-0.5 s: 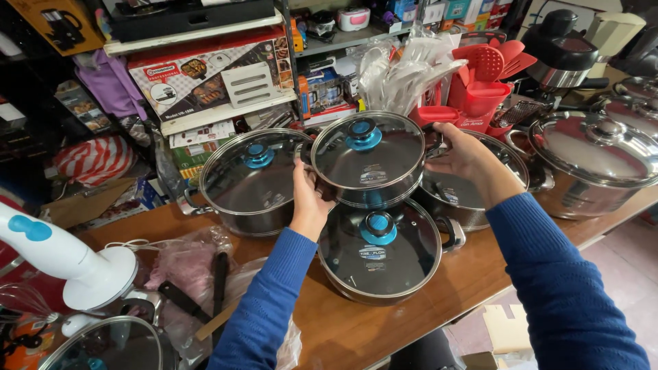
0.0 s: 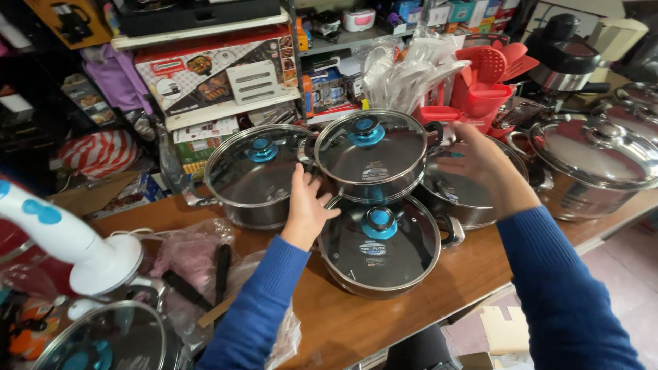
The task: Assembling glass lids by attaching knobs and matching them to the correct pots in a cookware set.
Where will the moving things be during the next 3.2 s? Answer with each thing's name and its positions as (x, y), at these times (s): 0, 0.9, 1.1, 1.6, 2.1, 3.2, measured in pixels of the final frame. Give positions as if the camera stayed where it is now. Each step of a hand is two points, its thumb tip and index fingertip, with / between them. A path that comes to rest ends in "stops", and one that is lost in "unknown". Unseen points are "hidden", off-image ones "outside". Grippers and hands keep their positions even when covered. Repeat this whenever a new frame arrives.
black plastic ladle: (192, 294) (192, 294) (192, 294) (192, 294) (220, 306) (258, 241)
left hand: (298, 160)/(307, 175) outside outside outside/(192, 353) (244, 349)/(225, 317) (270, 253)/(252, 235)
right hand: (456, 118)/(450, 131) (214, 350)/(210, 327) (190, 348)/(199, 299) (235, 296)/(252, 299) (241, 301)/(248, 302) (288, 230)/(289, 234)

